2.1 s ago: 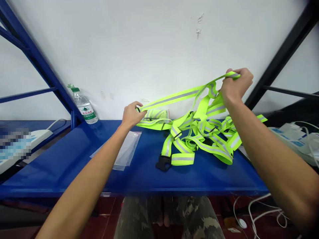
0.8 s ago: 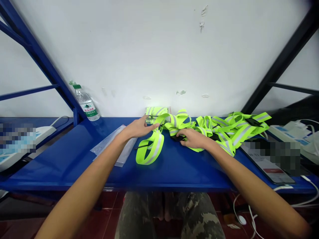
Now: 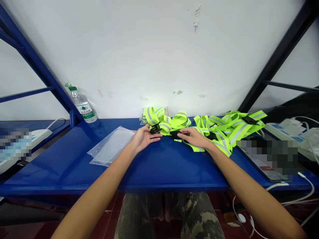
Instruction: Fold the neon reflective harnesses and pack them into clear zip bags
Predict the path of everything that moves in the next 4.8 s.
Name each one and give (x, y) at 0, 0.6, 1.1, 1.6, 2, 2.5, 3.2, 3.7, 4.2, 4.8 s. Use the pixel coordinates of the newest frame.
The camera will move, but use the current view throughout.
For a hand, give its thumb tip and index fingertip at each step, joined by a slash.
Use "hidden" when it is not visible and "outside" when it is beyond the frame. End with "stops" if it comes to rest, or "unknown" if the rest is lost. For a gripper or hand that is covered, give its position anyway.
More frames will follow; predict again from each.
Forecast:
neon yellow reflective harness with black buckle: (170, 127) (171, 129) (169, 131) (171, 132) stops
left hand: (153, 132)/(156, 123) (163, 137)/(157, 136) (147, 128)/(149, 139) (161, 131)/(160, 128) (164, 133)/(158, 127) (163, 130)/(158, 125) (162, 128)/(157, 125) (160, 127)/(157, 126) (161, 127)/(161, 128) (163, 127)/(163, 130)
right hand: (177, 135)/(181, 139) (176, 144)/(175, 145) (174, 150)/(173, 139) (169, 143)/(172, 142) (169, 139)/(172, 142) (168, 136)/(170, 139) (167, 135)/(168, 138) (169, 133)/(170, 136) (170, 133)/(171, 135) (172, 133)/(174, 135)

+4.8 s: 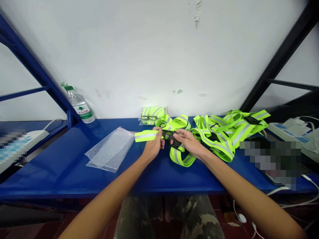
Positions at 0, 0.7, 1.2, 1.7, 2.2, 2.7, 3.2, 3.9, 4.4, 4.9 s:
neon yellow reflective harness with black buckle: (172, 134) (173, 135) (174, 136) (176, 134) (180, 136) (174, 116) (172, 106) (167, 116) (172, 131) (161, 136)
left hand: (163, 128)/(163, 131) (164, 129)/(164, 133) (167, 131)/(166, 136) (179, 157)/(179, 158) (173, 130)/(173, 121) (139, 109)/(140, 105) (131, 94)/(132, 91) (134, 92)/(136, 86) (139, 115)/(143, 105) (145, 102)/(149, 98)
right hand: (172, 134)/(174, 137) (172, 134)/(172, 140) (172, 135)/(173, 138) (178, 125)/(174, 124) (179, 120)/(179, 121) (204, 115)/(212, 110) (227, 82)/(227, 76) (218, 90)/(214, 86) (210, 110)/(208, 108) (164, 145)/(165, 123)

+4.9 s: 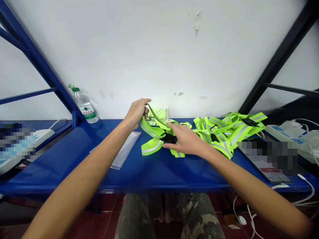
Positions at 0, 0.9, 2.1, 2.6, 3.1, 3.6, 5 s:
neon yellow reflective harness with black buckle: (162, 135) (173, 130) (170, 144) (168, 145) (167, 143) (166, 136) (183, 121)
left hand: (148, 103)/(152, 100) (155, 117)/(152, 119) (143, 162)/(151, 150) (166, 160)/(158, 140) (144, 157)/(150, 135) (159, 116)/(153, 108) (149, 110)/(152, 106)
right hand: (165, 143)/(166, 124) (184, 131)/(173, 121) (197, 153)/(190, 149) (184, 161)/(176, 145) (188, 155)/(177, 144) (167, 154)/(167, 127) (220, 90)/(221, 84)

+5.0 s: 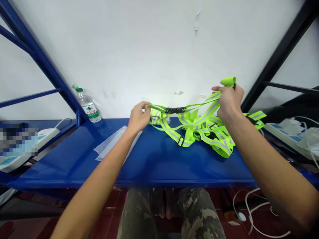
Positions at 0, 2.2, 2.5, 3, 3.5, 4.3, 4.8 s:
neon yellow reflective harness with black buckle: (183, 119) (167, 62) (173, 120) (176, 144) (175, 138) (174, 140) (178, 138)
right hand: (219, 89)/(220, 83) (228, 22)/(222, 24) (220, 116)/(213, 117) (201, 165)/(191, 150) (184, 155)/(177, 144) (171, 157)/(164, 151) (171, 158)/(167, 142)

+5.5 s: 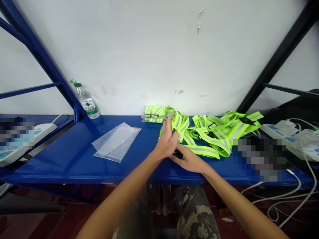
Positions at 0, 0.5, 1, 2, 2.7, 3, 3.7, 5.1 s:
neon yellow reflective harness with black buckle: (179, 134) (179, 131) (176, 136) (176, 137) (179, 136) (176, 133) (175, 131) (172, 134)
left hand: (176, 133)/(174, 113) (178, 147)/(182, 128) (164, 149)/(169, 137) (172, 152)/(178, 149) (169, 152)/(178, 150) (166, 154)/(177, 149) (166, 152)/(171, 141) (164, 152)/(161, 150)
right hand: (171, 156)/(165, 146) (178, 141)/(177, 138) (177, 142)/(178, 138) (187, 152)/(186, 141) (208, 148)/(210, 142) (183, 137)/(184, 124) (172, 152)/(165, 151) (177, 152)/(174, 142)

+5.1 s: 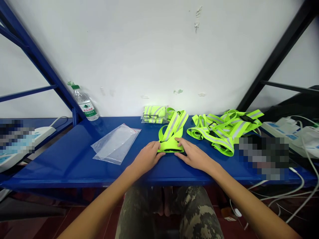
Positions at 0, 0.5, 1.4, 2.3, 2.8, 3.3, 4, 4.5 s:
neon yellow reflective harness with black buckle: (172, 135) (176, 140) (179, 141) (179, 139) (178, 141) stops
left hand: (165, 153)/(162, 151) (188, 184)/(176, 158) (171, 159)/(178, 152) (179, 156)/(176, 141) (175, 146)/(175, 146) (172, 148)/(171, 146) (168, 143)/(168, 150) (174, 144)/(172, 147)
right hand: (178, 153)/(175, 143) (181, 172)/(177, 152) (187, 166)/(181, 156) (187, 156)/(181, 150) (188, 148)/(186, 147) (187, 160)/(184, 152) (184, 160)/(178, 150) (184, 158)/(178, 149)

